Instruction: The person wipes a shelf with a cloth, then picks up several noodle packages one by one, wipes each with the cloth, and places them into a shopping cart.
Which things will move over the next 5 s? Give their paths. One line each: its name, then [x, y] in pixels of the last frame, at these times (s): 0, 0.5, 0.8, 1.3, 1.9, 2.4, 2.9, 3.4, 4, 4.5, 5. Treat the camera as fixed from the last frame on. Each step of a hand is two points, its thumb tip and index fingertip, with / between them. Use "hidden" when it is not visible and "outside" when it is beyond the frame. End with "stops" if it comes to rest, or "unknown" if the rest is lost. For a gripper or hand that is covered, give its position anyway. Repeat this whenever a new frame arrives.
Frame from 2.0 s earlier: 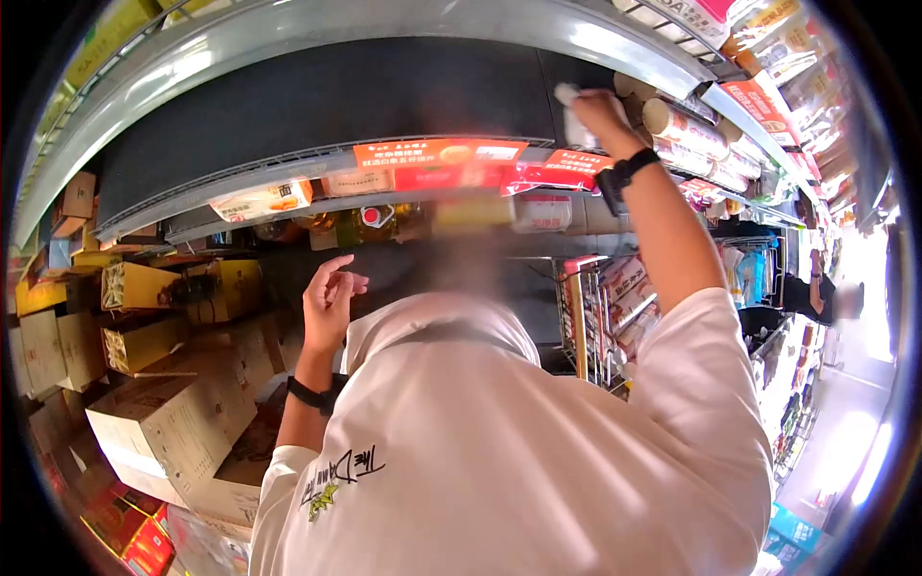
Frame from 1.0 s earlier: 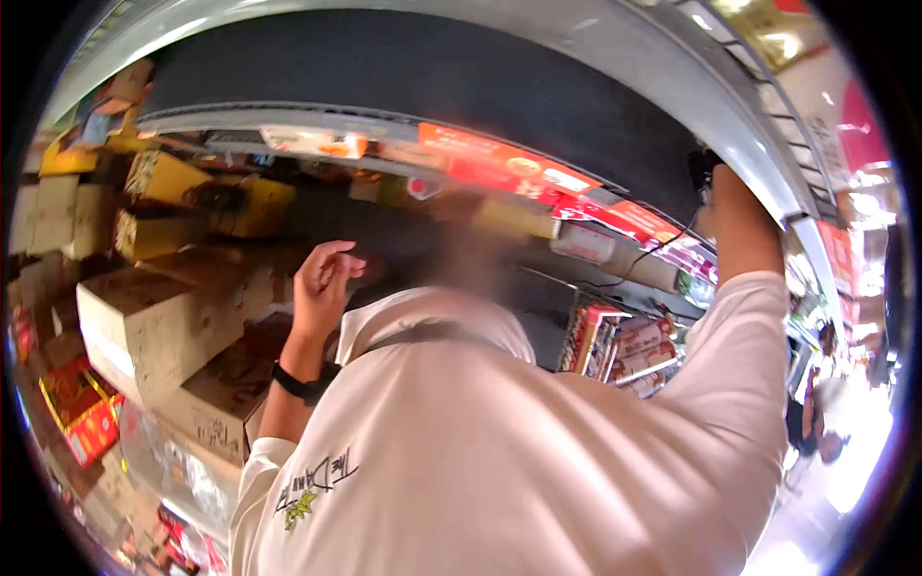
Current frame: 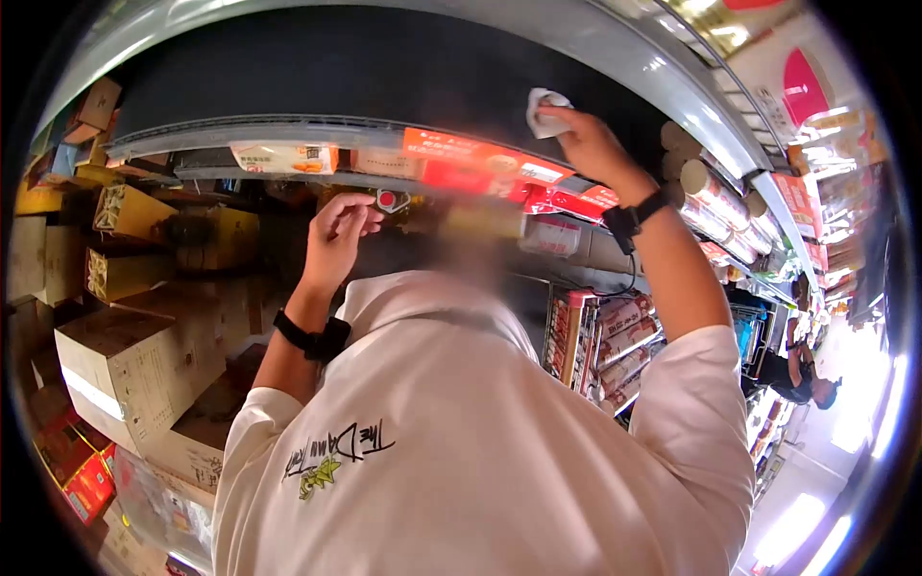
white wiping cloth: [546, 112] [676, 109] [624, 60] [524, 8] [638, 100] [475, 52] [629, 133] [534, 119] [478, 110] [497, 18] [352, 90]
left hand: [363, 208]/[373, 201] [318, 266]/[330, 260] [319, 300]/[329, 293] [309, 306]/[320, 301] [357, 265]/[374, 268] [335, 295]/[356, 286] [312, 282]/[332, 275] [307, 266]/[326, 258] [283, 272]/[302, 266] [213, 311]/[227, 300] [231, 294]/[247, 287]
right hand: [561, 133]/[541, 111] [673, 101]/[675, 93] [609, 50]/[610, 52] [515, 8]/[526, 4] [630, 89]/[635, 76] [512, 56]/[488, 40] [621, 128]/[615, 113] [560, 131]/[536, 129] [488, 125]/[471, 118] [489, 12]/outside [382, 101]/[357, 103]

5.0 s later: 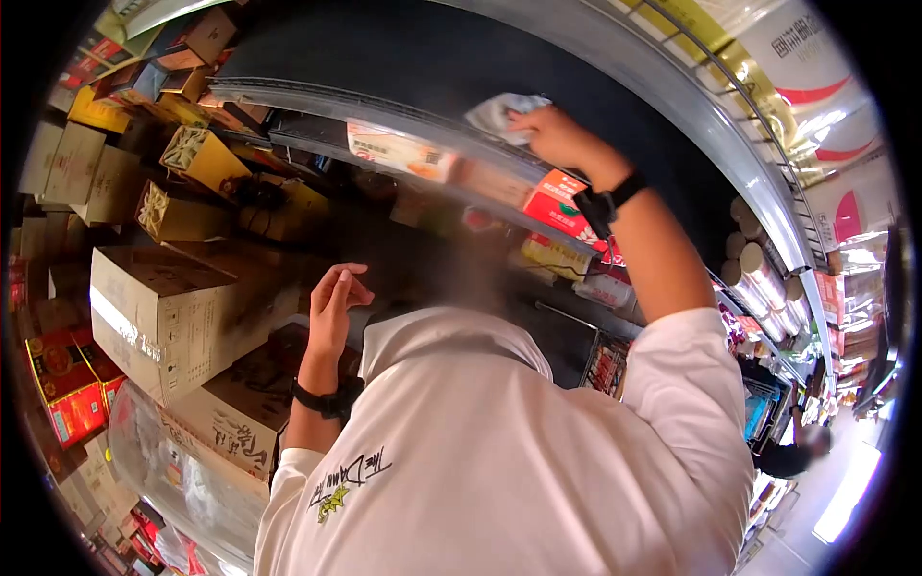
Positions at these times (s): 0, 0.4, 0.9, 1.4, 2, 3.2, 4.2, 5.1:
white wiping cloth: [504, 117] [704, 248] [587, 157] [697, 223] [611, 191] [726, 209] [606, 163] [598, 160]
left hand: [347, 273]/[363, 270] [407, 268]/[421, 271] [437, 264]/[449, 266] [469, 262]/[479, 264] [509, 286]/[515, 288] [472, 285]/[481, 286] [418, 252]/[429, 262] [497, 276]/[495, 281]
right hand: [530, 135]/[506, 130] [717, 239]/[713, 244] [622, 164]/[616, 168] [705, 241]/[703, 236] [663, 218]/[649, 212] [733, 188]/[738, 178] [601, 178]/[600, 167] [635, 210]/[651, 184]

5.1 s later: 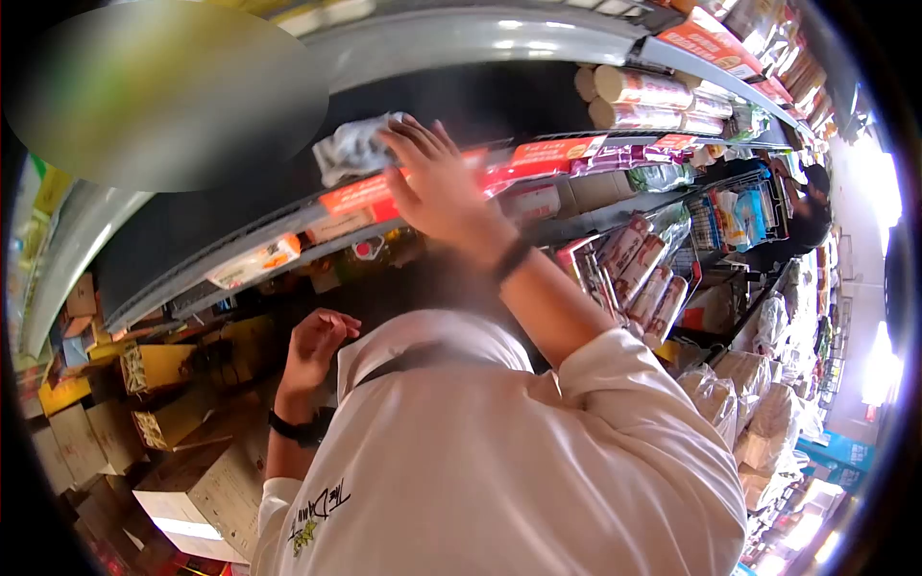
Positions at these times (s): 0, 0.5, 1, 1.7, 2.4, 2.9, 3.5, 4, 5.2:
orange and white noodle roll: [643, 89] [643, 89] [671, 99] [696, 248] [705, 359] [662, 273] [652, 289] stops
wire shopping cart: [631, 281] [631, 281] [631, 281] [631, 281] [631, 281] [631, 281] [631, 281] [670, 287] [670, 293]
left hand: [341, 325]/[346, 329] [502, 257]/[501, 257] [513, 284]/[513, 265] [484, 250]/[488, 246] [586, 323]/[585, 318] [564, 320]/[561, 314] [615, 207]/[610, 215] [622, 59]/[614, 47] [621, 82]/[607, 84]
right hand: [394, 172]/[388, 134] [648, 171]/[661, 145] [630, 100]/[628, 73] [716, 237]/[741, 242] [741, 349]/[743, 360] [651, 286]/[672, 271] [637, 305]/[660, 288] [611, 358]/[617, 355] [616, 344]/[615, 348]

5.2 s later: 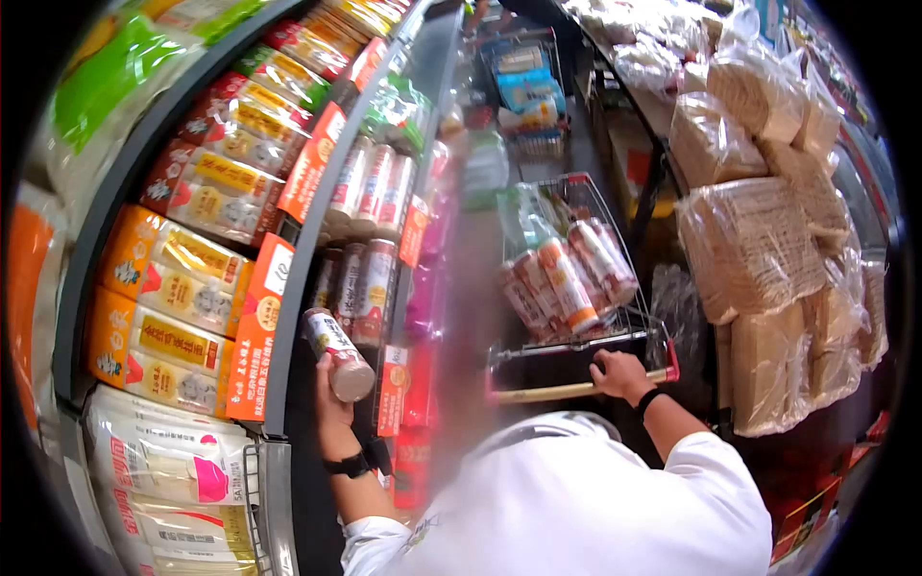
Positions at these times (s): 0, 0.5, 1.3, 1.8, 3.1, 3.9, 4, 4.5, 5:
brown and white noodle roll: [339, 354] [527, 343] [588, 265] stops
brown and white noodle roll: [324, 282] [324, 282] [324, 282] [324, 282] [311, 321] [448, 315] [474, 312] [585, 288] [669, 260]
left hand: [322, 363]/[331, 353] [534, 365]/[488, 348] [585, 315]/[573, 306] [381, 361]/[392, 356] [289, 329]/[303, 323] [423, 312]/[443, 298] [441, 308]/[457, 294] [504, 305]/[527, 276] [591, 314]/[627, 272]
right hand: [593, 370]/[600, 364] [600, 369]/[601, 368] [651, 349]/[644, 342] [630, 367]/[629, 367] [632, 365]/[635, 367] [625, 364]/[630, 368] [625, 363]/[632, 369] [631, 368]/[633, 373] [633, 378]/[622, 355]

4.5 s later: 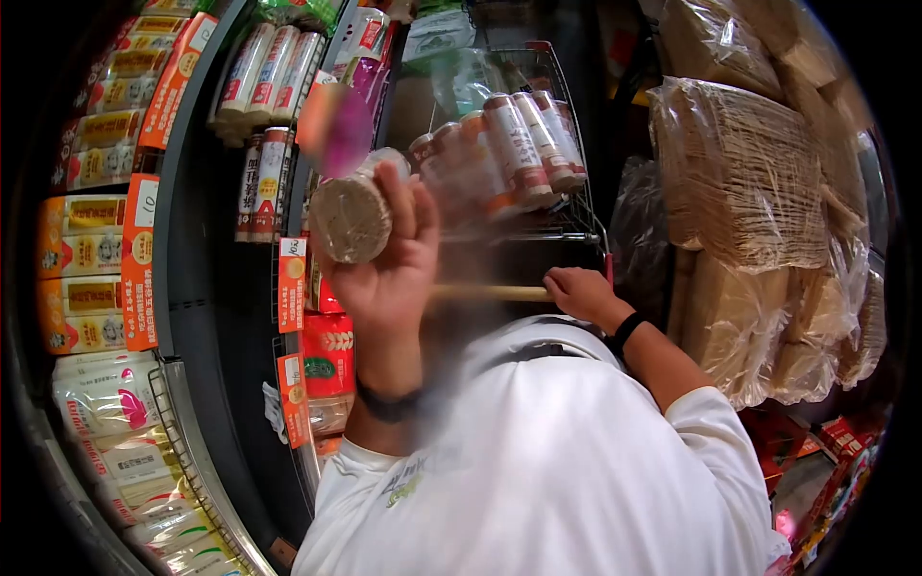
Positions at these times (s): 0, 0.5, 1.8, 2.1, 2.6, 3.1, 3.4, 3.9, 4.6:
brown and white noodle roll: [359, 209] [420, 189] [623, 291] [618, 284] [557, 240] [522, 256] [481, 271] [393, 261] [393, 255]
left hand: [306, 219]/[340, 177] [374, 247]/[485, 171] [548, 280]/[528, 235] [548, 272]/[551, 251] [555, 251]/[539, 225] [544, 301]/[516, 251] [492, 312]/[455, 261] [404, 300]/[382, 266] [372, 229]/[406, 225]
right hand: [550, 280]/[554, 285] [552, 292]/[543, 261] [669, 375]/[658, 244] [677, 328]/[666, 277] [616, 308]/[613, 230] [562, 315]/[542, 253] [506, 326]/[482, 269] [457, 318]/[433, 244] [392, 313]/[386, 243]

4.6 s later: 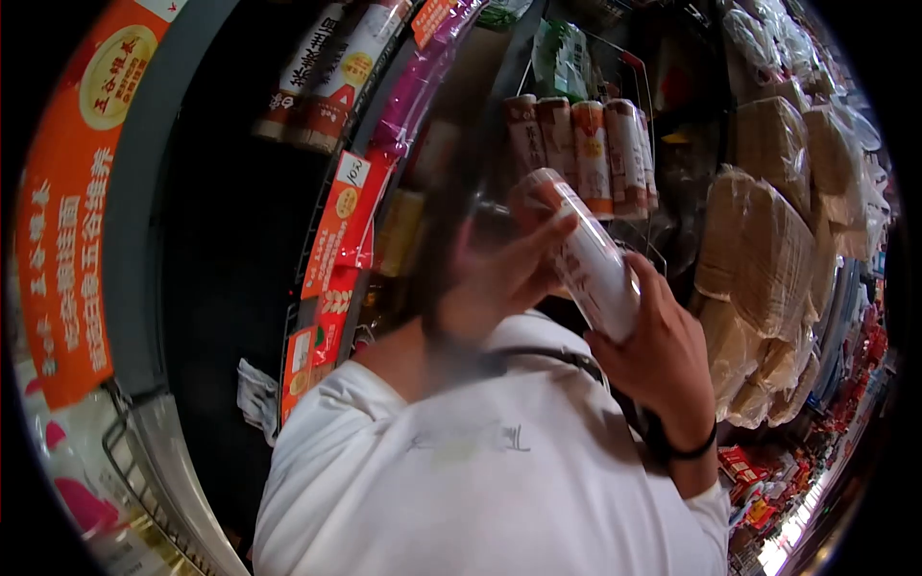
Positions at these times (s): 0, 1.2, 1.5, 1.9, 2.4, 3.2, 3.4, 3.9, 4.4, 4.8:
brown and white noodle roll: [582, 253] [741, 312] [762, 338] [701, 277] [711, 148] [670, 154] [678, 161] [690, 192] [672, 115] [658, 106]
left hand: [564, 210]/[591, 220] [715, 322]/[685, 299] [733, 346]/[721, 303] [576, 319]/[557, 291] [424, 374]/[419, 371] [509, 347]/[505, 346] [518, 366]/[515, 365] [576, 329]/[572, 329] [538, 350]/[531, 346] [517, 358]/[509, 355]
right hand: [606, 333]/[635, 256] [669, 373]/[686, 290] [683, 379]/[698, 308] [657, 323]/[653, 281] [685, 183]/[688, 165] [652, 176]/[659, 163] [661, 179]/[663, 169] [670, 200]/[664, 200] [659, 124]/[658, 122] [652, 112]/[662, 101]

